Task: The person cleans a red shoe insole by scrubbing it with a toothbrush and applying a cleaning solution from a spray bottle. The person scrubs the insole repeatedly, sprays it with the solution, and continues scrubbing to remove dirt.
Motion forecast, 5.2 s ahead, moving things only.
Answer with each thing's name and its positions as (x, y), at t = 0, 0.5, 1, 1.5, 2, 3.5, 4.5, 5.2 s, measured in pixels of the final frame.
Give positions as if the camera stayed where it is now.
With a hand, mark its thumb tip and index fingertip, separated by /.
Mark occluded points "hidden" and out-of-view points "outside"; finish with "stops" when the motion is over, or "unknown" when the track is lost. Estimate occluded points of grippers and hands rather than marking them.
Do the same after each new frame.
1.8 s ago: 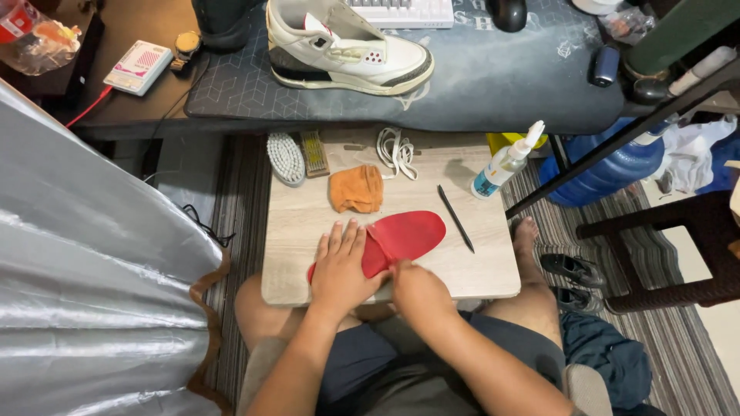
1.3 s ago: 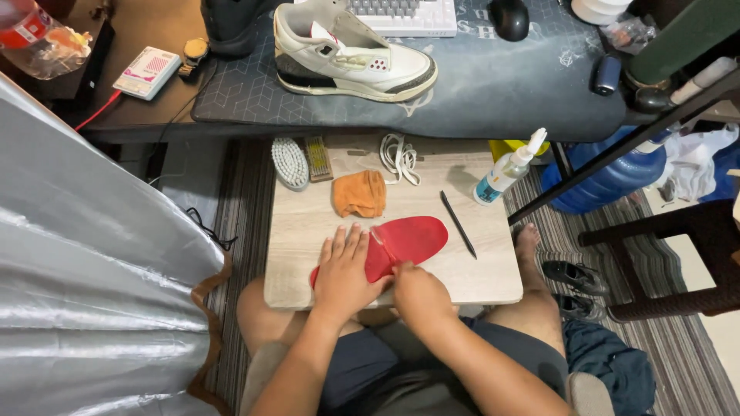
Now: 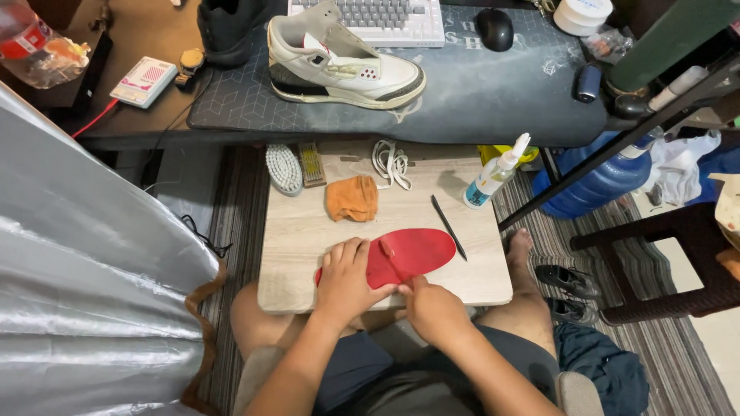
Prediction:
red toothbrush: (401, 275) (407, 283) (399, 264) (399, 272) (406, 291) (396, 260) (406, 294) (405, 295)
right hand: (402, 294)/(417, 291) (420, 317)/(416, 290) (407, 289)/(403, 271) (408, 299)/(408, 289) (413, 328)/(413, 308) (403, 286)/(404, 274) (419, 333)/(418, 310) (417, 327)/(415, 313)

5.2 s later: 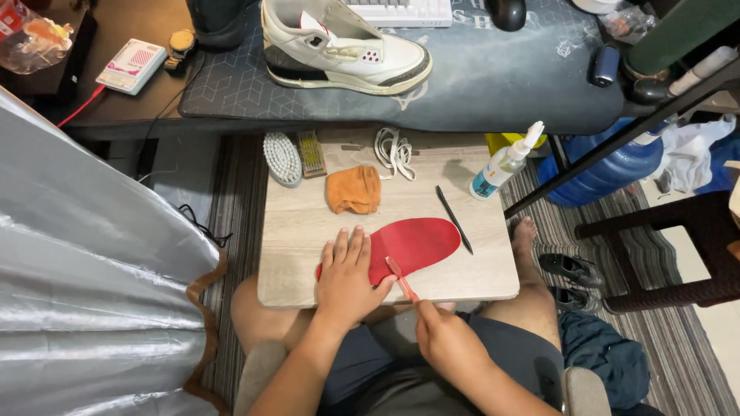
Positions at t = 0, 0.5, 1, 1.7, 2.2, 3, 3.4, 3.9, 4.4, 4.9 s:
red toothbrush: (408, 290) (400, 276) (409, 258) (412, 247) (403, 286) (405, 288) (393, 265) (409, 288) (404, 281) (390, 252)
right hand: (420, 323)/(418, 309) (409, 307)/(407, 296) (416, 283)/(418, 279) (419, 269)/(418, 262) (419, 315)/(417, 306) (419, 325)/(419, 309) (403, 294)/(400, 270) (422, 322)/(418, 296) (421, 318)/(414, 291) (399, 290)/(395, 266)

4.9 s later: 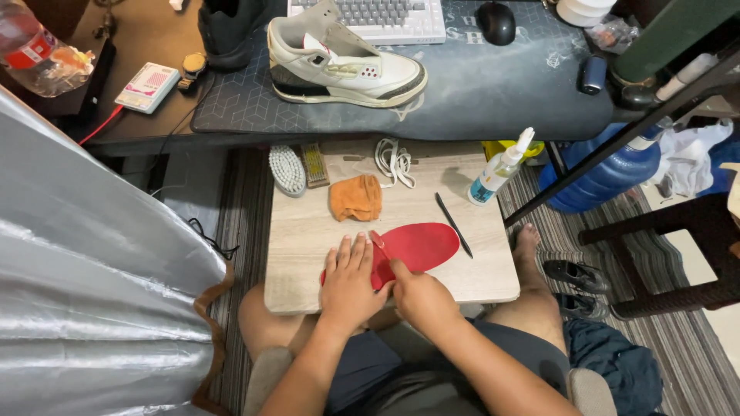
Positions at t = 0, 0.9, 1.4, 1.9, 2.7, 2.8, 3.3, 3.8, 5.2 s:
red toothbrush: (391, 259) (394, 273) (388, 263) (398, 278) (389, 264) (388, 264) (390, 270) (409, 296) (405, 286)
right hand: (400, 296)/(396, 272) (408, 306)/(403, 279) (398, 289)/(395, 273) (408, 306)/(403, 282) (397, 295)/(393, 269) (401, 298)/(394, 270) (399, 300)/(396, 274) (422, 335)/(421, 303) (420, 320)/(416, 293)

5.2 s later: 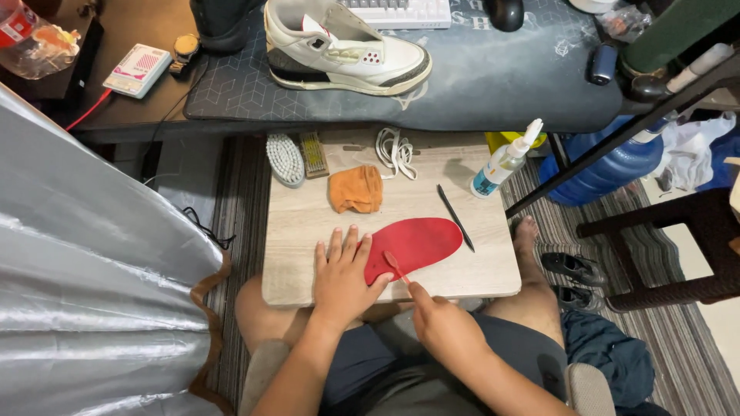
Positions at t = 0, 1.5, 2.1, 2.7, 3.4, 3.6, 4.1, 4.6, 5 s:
red toothbrush: (405, 278) (411, 270) (416, 281) (419, 286) (417, 282) (415, 276) (417, 276) (418, 279) (414, 271)
right hand: (419, 313)/(415, 285) (417, 305)/(419, 273) (429, 314)/(426, 283) (435, 321)/(430, 296) (428, 317)/(427, 288) (426, 313)/(424, 284) (430, 314)/(428, 284) (431, 313)/(428, 285) (424, 300)/(421, 275)

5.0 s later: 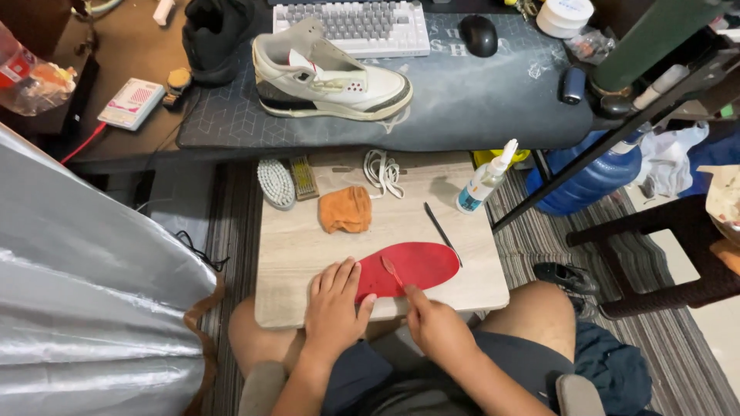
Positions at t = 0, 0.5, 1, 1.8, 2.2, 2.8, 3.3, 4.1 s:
red toothbrush: (402, 285) (408, 301) (399, 300) (412, 305) (411, 283) (410, 262) (403, 273) (387, 268)
right hand: (413, 314)/(409, 289) (424, 338)/(418, 309) (414, 338)/(410, 306) (426, 343)/(423, 312) (419, 313)/(421, 289) (418, 291)/(417, 265) (416, 301)/(415, 274) (396, 298)/(393, 271)

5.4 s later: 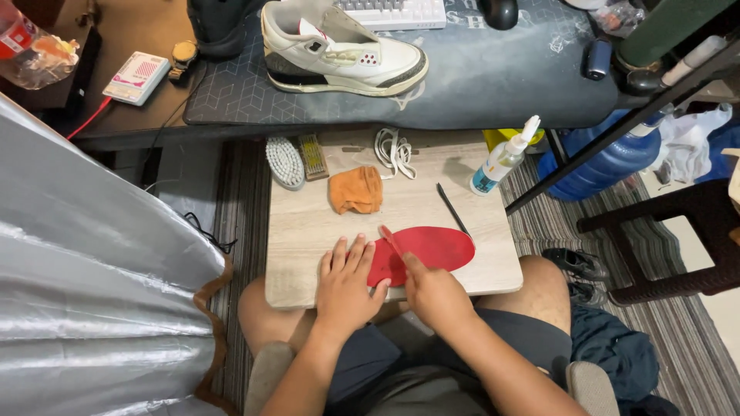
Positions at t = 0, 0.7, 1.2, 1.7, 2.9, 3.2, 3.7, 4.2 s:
red toothbrush: (400, 253) (399, 266) (398, 270) (408, 296) (406, 280) (413, 297) (408, 296) (394, 256)
right hand: (409, 278)/(407, 257) (410, 295)/(409, 272) (409, 300)/(407, 272) (424, 334)/(420, 300) (420, 318)/(418, 281) (424, 331)/(423, 298) (421, 338)/(418, 296) (404, 288)/(402, 258)

